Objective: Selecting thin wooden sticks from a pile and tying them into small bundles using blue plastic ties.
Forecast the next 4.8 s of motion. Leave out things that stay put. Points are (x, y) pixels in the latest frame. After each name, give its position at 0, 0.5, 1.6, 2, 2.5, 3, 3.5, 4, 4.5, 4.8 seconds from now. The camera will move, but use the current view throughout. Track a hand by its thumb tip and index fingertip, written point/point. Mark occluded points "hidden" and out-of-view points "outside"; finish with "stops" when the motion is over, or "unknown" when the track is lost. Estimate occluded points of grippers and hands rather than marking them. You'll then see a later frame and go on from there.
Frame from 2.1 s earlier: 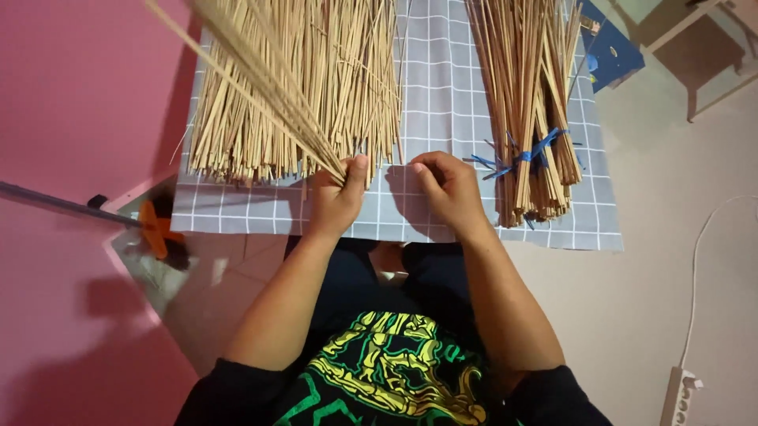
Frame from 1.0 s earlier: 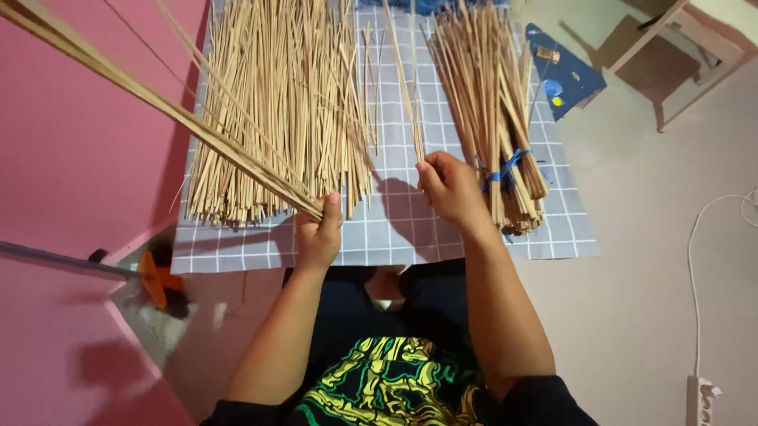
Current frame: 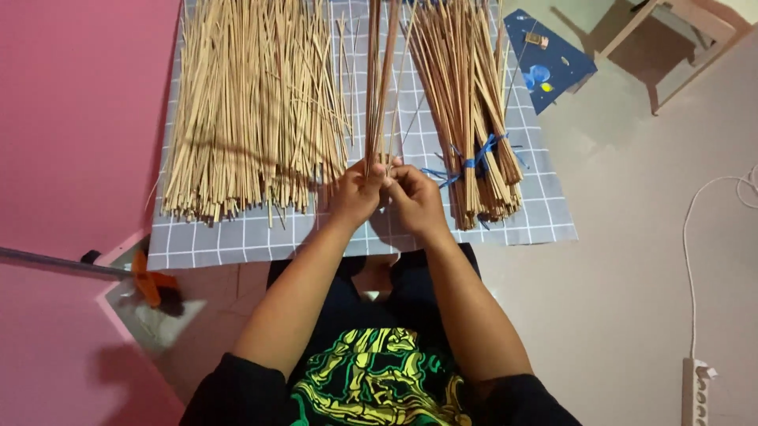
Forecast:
bunch of thin wooden sticks: (378, 89) (306, 90) (419, 74) (460, 93) (391, 99) (217, 125) (226, 120) (241, 108) (306, 92) (311, 96)
few thin wooden sticks: hidden hidden hidden hidden hidden (330, 85) (331, 85) (358, 59) (412, 69) (448, 73)
left hand: (390, 162)/(392, 181) (385, 162)/(391, 171) (398, 194)/(393, 201) (402, 199)/(392, 200) (373, 179)/(374, 193) (309, 162)/(326, 195) (319, 159)/(333, 194) (328, 158)/(339, 193) (353, 162)/(356, 196) (358, 164)/(361, 180)
right hand: (383, 181)/(382, 180) (376, 191)/(386, 187) (376, 155)/(370, 155) (375, 167)/(381, 179) (343, 145)/(340, 114) (338, 122)/(351, 125) (334, 130)/(350, 136) (370, 107)/(371, 109) (407, 115)/(399, 106) (426, 124)/(419, 119)

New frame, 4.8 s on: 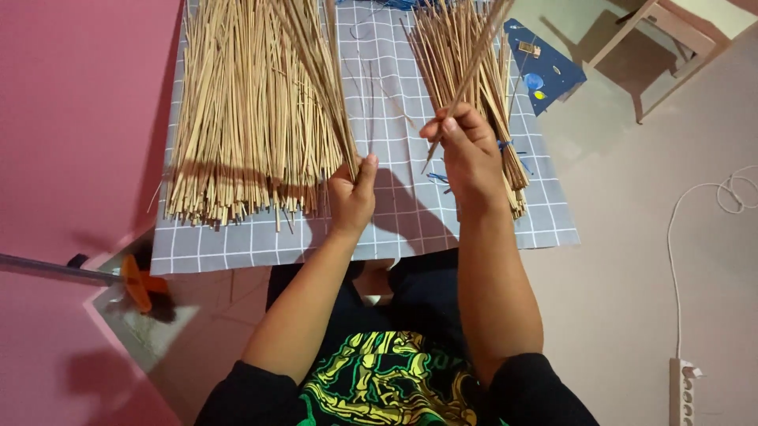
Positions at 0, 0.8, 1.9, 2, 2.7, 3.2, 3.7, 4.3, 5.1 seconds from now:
bunch of thin wooden sticks: (329, 90) (379, 90) (358, 97) (366, 96) (334, 99) (339, 106) (347, 102) (369, 101) (350, 101)
few thin wooden sticks: (470, 69) (569, 78) (401, 88) (402, 86) (445, 81) (420, 121) (406, 106) hidden hidden
left hand: (374, 158)/(377, 175) (394, 162)/(397, 164) (402, 172)/(394, 168) (397, 171)/(393, 173) (379, 162)/(387, 158) (396, 165)/(369, 185) (402, 172)/(376, 178) (380, 159)/(394, 182) (379, 156)/(369, 195)
right hand: (447, 119)/(438, 113) (513, 131)/(504, 125) (392, 161)/(388, 168) (393, 159)/(389, 167) (440, 133)/(422, 133) (410, 158)/(396, 156) (384, 175)/(374, 174) (375, 181)/(382, 179) (401, 140)/(409, 143)

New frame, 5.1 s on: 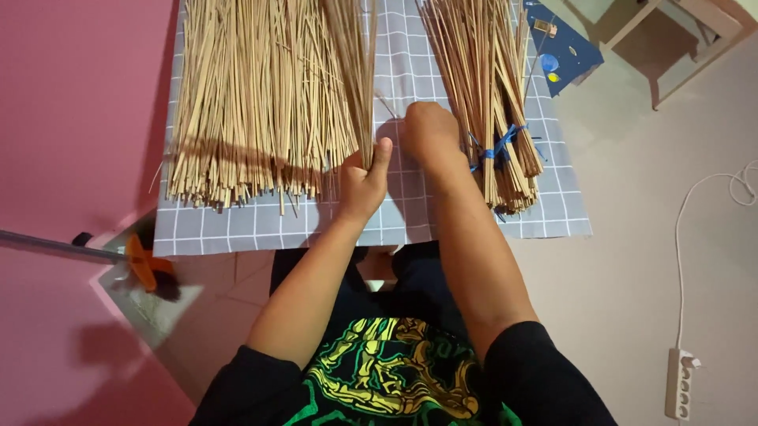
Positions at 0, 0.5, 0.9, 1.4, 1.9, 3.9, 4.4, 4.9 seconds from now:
bunch of thin wooden sticks: (358, 83) (373, 85) (344, 81) (455, 80) (445, 87) (370, 75) (364, 56) (330, 48)
left hand: (387, 141)/(375, 181) (407, 153)/(385, 170) (381, 141)/(387, 161) (405, 172)/(408, 167) (415, 182)/(400, 147) (373, 175)/(375, 205) (351, 151)/(371, 182) (330, 134)/(357, 172)
right hand: (409, 124)/(417, 128) (386, 172)/(385, 175) (386, 183)/(391, 166) (392, 154)/(382, 150) (400, 143)/(396, 162) unknown

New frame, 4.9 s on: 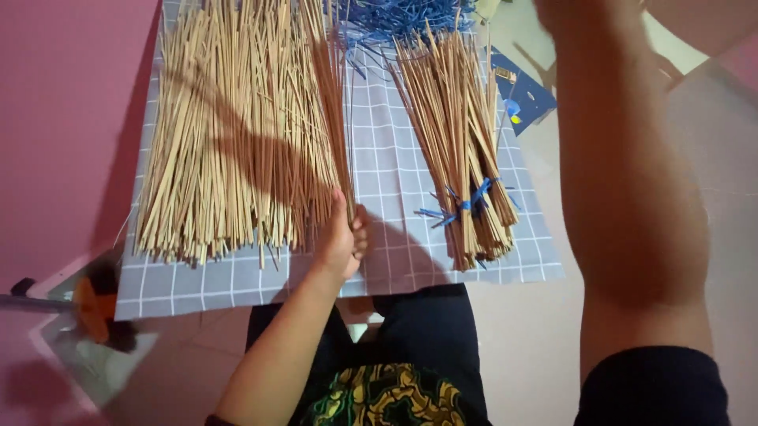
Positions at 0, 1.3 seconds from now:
bunch of thin wooden sticks: (334, 106) (424, 156)
left hand: (330, 190)/(355, 228) (384, 225)/(379, 196)

